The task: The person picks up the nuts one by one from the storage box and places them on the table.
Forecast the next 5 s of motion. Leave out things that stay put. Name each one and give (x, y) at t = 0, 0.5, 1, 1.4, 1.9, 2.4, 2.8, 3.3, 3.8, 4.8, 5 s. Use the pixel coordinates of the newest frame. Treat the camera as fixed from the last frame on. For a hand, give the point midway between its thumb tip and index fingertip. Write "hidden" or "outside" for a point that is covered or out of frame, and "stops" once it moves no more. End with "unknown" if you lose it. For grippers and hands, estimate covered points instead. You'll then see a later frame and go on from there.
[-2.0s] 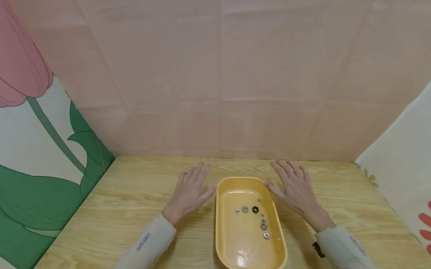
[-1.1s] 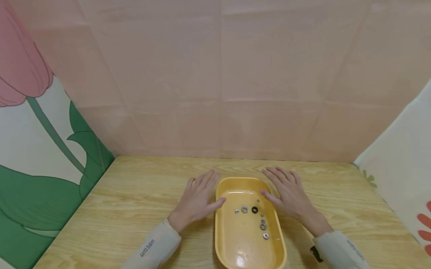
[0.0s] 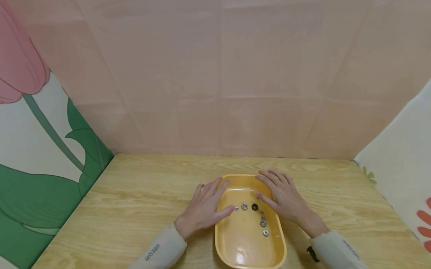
right hand: (265, 185) (266, 186) (265, 188) (266, 190) (263, 193) (263, 195) (263, 198) stops

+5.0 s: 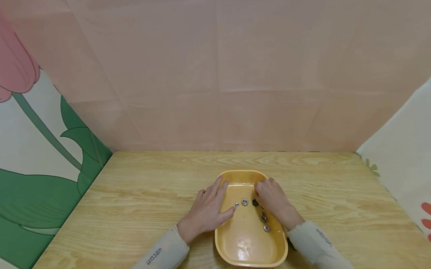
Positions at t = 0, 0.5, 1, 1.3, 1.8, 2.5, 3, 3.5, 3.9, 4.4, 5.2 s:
tiny silver nut: hidden hidden hidden hidden hidden hidden hidden hidden hidden (253, 186) (266, 179)
right hand: (267, 195) (267, 195) (267, 196) (266, 195) (265, 194) (264, 193) (262, 191) (261, 190) (260, 190) (261, 187) (275, 179)

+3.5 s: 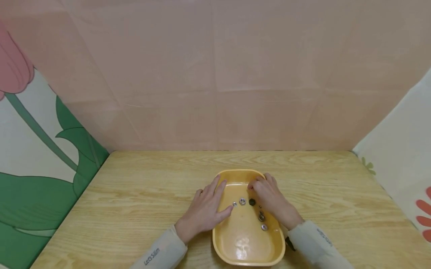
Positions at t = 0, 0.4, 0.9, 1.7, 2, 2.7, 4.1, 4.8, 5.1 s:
tiny silver nut: hidden hidden (251, 185) (264, 178) (271, 177) (287, 177) (315, 186) (321, 189) (320, 190)
right hand: (259, 189) (257, 189) (258, 186) (272, 179) (279, 178) (295, 178) (324, 189) (329, 191) (328, 191)

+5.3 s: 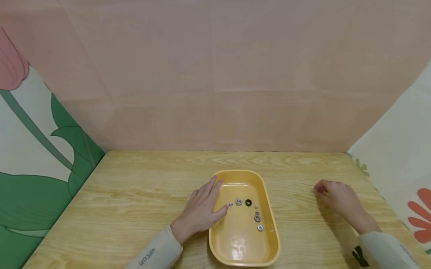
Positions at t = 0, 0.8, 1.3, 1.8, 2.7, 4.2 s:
right hand: (323, 192) (327, 193) (327, 193) (327, 193) (308, 186) (285, 187)

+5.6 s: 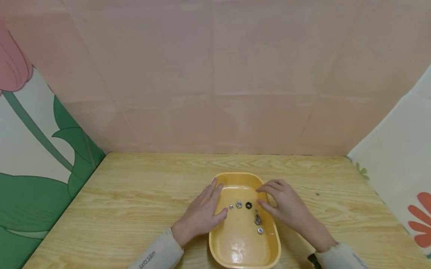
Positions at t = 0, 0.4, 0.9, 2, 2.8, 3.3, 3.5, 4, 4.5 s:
right hand: (265, 197) (260, 199) (255, 202) (256, 205) (256, 207) (256, 206) (255, 205) (254, 204) (254, 202)

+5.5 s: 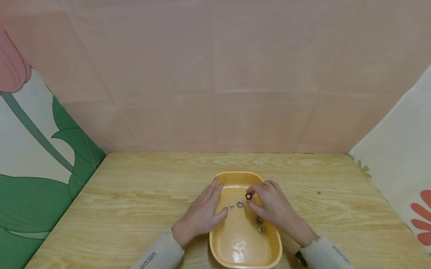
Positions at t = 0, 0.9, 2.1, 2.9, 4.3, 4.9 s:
black hex nut: (249, 196) (256, 192) (275, 190) (292, 194) (310, 197) (323, 198)
right hand: (256, 198) (263, 194) (282, 192) (298, 195) (317, 198) (328, 200)

